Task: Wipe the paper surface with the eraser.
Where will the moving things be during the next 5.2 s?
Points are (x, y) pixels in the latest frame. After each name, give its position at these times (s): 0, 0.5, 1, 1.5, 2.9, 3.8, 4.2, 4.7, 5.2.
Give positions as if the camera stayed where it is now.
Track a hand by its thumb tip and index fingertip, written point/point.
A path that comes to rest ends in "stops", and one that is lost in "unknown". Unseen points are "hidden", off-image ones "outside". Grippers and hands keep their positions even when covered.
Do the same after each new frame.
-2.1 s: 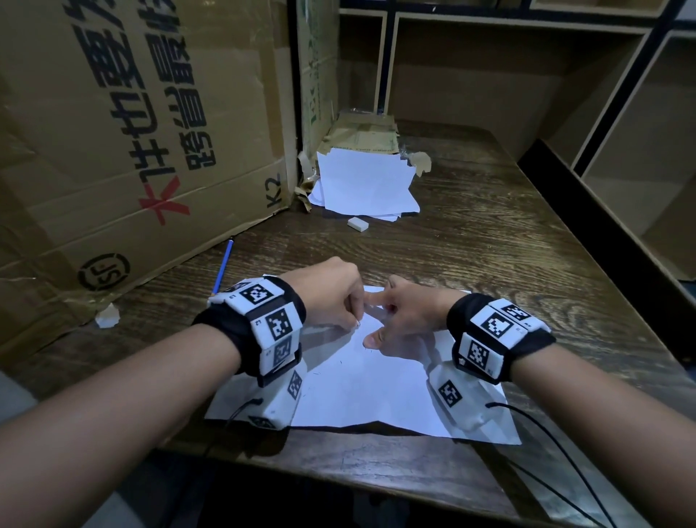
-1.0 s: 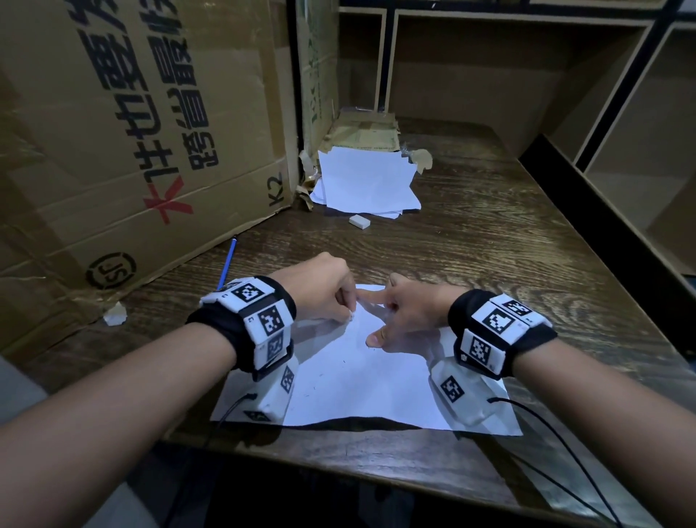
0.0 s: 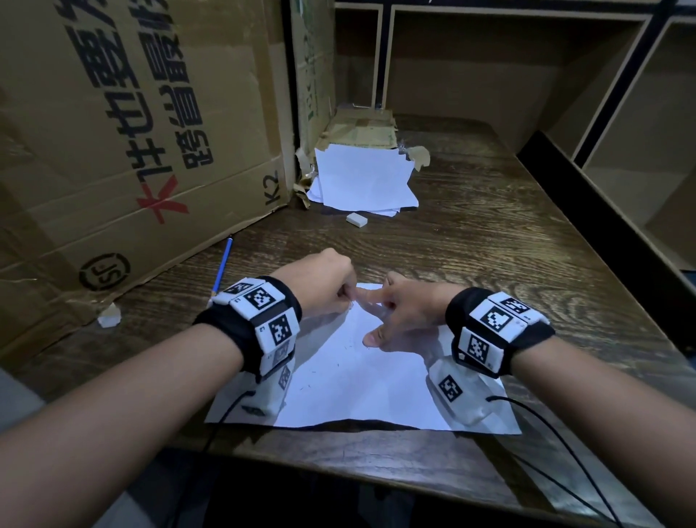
white paper sheet: (364, 357) (364, 357) (364, 358) (362, 359) (363, 357) (360, 359) (379, 360) (383, 367) (383, 353)
left hand: (349, 300)/(353, 304) (350, 312)/(354, 316) (346, 300)/(350, 304) (347, 301)/(354, 305) (351, 282)/(357, 287) (355, 305)/(357, 308) (359, 325)/(357, 329) (357, 319)/(358, 319) (355, 350)/(357, 350)
right hand: (362, 337)/(349, 294) (363, 339)/(349, 294) (362, 339)/(350, 285) (365, 343)/(348, 289) (362, 344)/(358, 277) (362, 345)/(360, 288) (379, 345)/(364, 298) (386, 353)/(366, 305) (376, 346)/(371, 293)

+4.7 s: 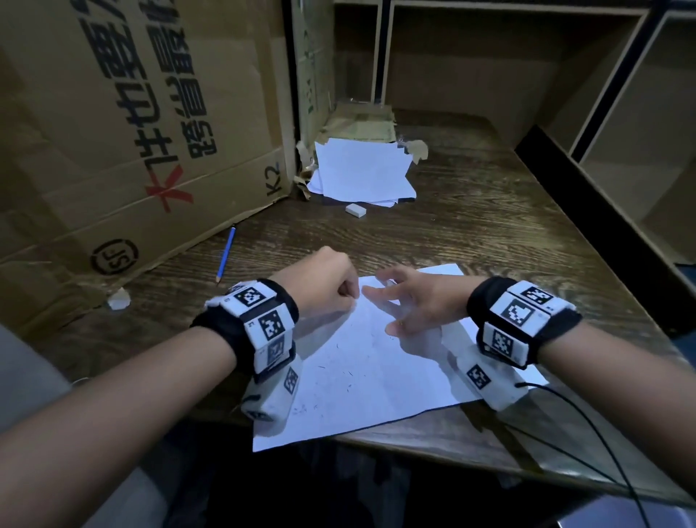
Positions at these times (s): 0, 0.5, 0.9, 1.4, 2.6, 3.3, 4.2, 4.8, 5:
white paper sheet: (381, 346) (381, 334) (381, 330) (387, 322) (387, 324) (391, 323) (388, 329) (387, 336) (389, 326)
small worn white eraser: hidden hidden hidden hidden hidden (333, 287) (308, 323) hidden hidden
left hand: (355, 301)/(357, 302) (354, 329)/(356, 329) (347, 324)/(347, 327) (345, 329)/(348, 332) (353, 328)/(353, 338) (334, 292)/(335, 283) (296, 367)/(326, 282) (298, 369)/(332, 290) (296, 370)/(322, 280)
right hand: (383, 332)/(364, 289) (373, 326)/(369, 279) (383, 320)/(377, 273) (361, 331)/(349, 282) (369, 354)/(351, 284) (367, 352)/(354, 286) (310, 325)/(307, 320) (314, 325)/(313, 335) (324, 311)/(333, 322)

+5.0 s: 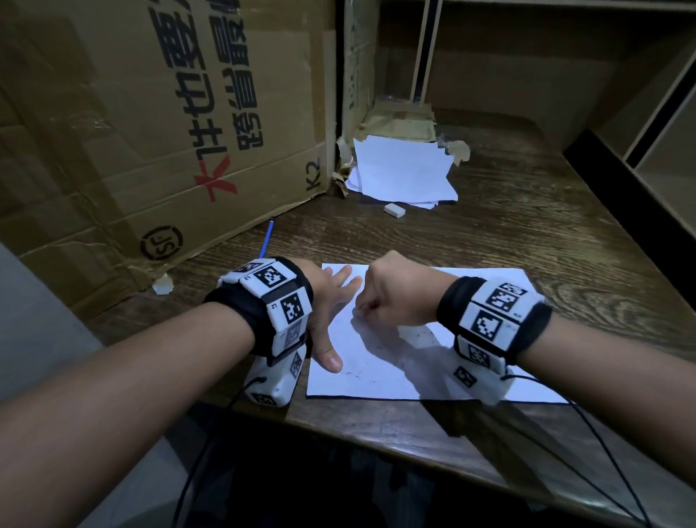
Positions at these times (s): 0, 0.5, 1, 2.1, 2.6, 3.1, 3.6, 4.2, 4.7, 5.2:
white paper sheet: (428, 333) (428, 332) (429, 341) (433, 348) (433, 349) (432, 325) (436, 329) (434, 338) (439, 354) (437, 343)
small worn white eraser: hidden hidden (408, 311) (402, 380) hidden hidden hidden hidden hidden hidden
left hand: (332, 370)/(359, 279) (333, 366)/(356, 273) (322, 365)/(367, 273) (374, 387)/(390, 284) (373, 384)/(391, 284) (386, 350)/(397, 284) (402, 363)/(400, 280) (409, 370)/(412, 292) (393, 372)/(404, 286) (360, 347)/(370, 271)
right hand: (364, 312)/(372, 324) (368, 348)/(386, 356) (410, 311)/(409, 316) (401, 377)/(404, 382) (408, 354)/(413, 365) (424, 324)/(435, 333) (411, 337)/(427, 343) (401, 318)/(406, 326) (400, 330)/(428, 335) (399, 290)/(413, 298)

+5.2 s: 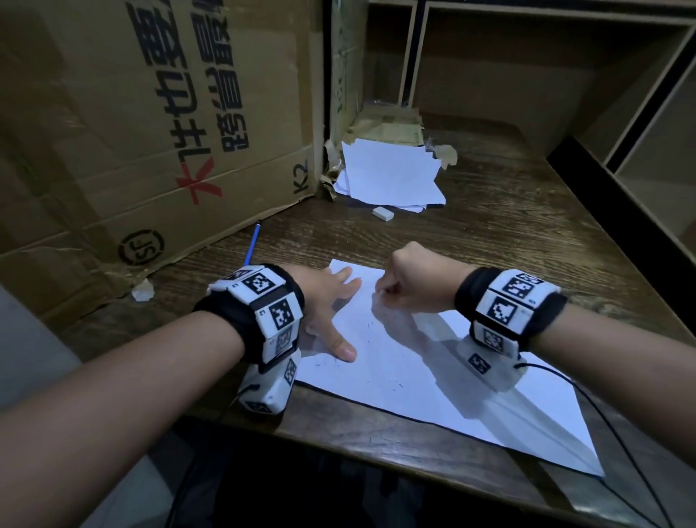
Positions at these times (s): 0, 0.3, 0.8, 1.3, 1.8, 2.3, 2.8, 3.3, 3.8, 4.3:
white paper sheet: (426, 348) (426, 349) (427, 348) (426, 351) (427, 350) (426, 355) (425, 353) (425, 355) (428, 334) (428, 346)
left hand: (348, 354)/(358, 275) (348, 357)/(358, 275) (347, 355)/(348, 270) (346, 356)/(354, 272) (347, 355)/(351, 271) (314, 367)/(342, 293) (306, 355)/(342, 276) (307, 355)/(341, 284) (317, 363)/(337, 276) (319, 367)/(351, 290)
right hand: (388, 295)/(401, 303) (367, 319)/(384, 329) (366, 293)/(384, 305) (358, 309)/(373, 319) (376, 270)/(393, 274) (338, 334)/(356, 341) (350, 301)/(360, 306) (343, 331)/(359, 335) (350, 322)/(360, 329) (383, 310)/(390, 321)

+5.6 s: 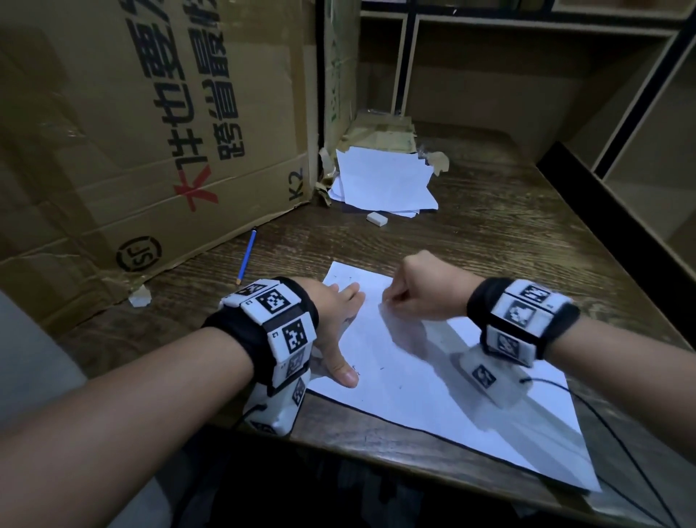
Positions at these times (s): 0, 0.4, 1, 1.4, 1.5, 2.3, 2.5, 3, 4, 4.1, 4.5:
small worn white eraser: hidden (394, 331) (408, 313) (417, 302) (419, 299) hidden hidden hidden hidden hidden hidden
left hand: (349, 382)/(360, 288) (350, 379)/(364, 287) (395, 369)/(385, 288) (394, 372)/(386, 285) (396, 371)/(386, 285) (396, 373)/(387, 288) (397, 373)/(384, 292) (365, 376)/(353, 281) stops
right hand: (395, 302)/(409, 310) (406, 325)/(414, 332) (401, 329)/(420, 334) (404, 327)/(421, 331) (428, 299)/(442, 304) (411, 304)/(428, 313) (410, 304)/(428, 312) (384, 310)/(398, 316) (358, 334)/(376, 345) (381, 312)/(394, 321) (382, 299)/(399, 310)

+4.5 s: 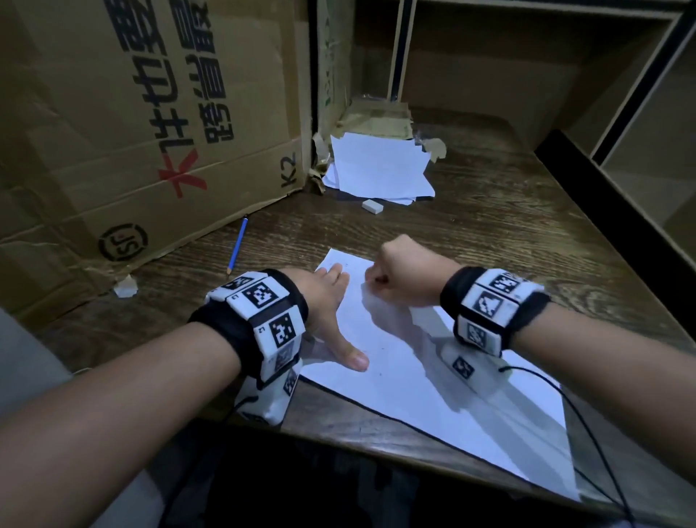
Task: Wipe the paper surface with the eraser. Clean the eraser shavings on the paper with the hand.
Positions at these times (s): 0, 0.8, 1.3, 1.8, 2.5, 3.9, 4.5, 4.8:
white paper sheet: (422, 355) (423, 354) (423, 356) (422, 354) (421, 359) (443, 386) (438, 374) (410, 351)
left hand: (361, 365)/(343, 268) (358, 368)/(343, 267) (359, 372)/(342, 268) (358, 370)/(343, 267) (357, 372)/(343, 266) (414, 299)/(392, 279) (354, 331)/(398, 276) (369, 305)/(386, 290)
right hand: (377, 288)/(394, 299) (366, 305)/(382, 315) (367, 336)/(393, 343) (393, 349)/(409, 355) (387, 339)/(403, 346) (451, 350)/(451, 324) (418, 286)/(432, 288) (479, 297)/(475, 284)

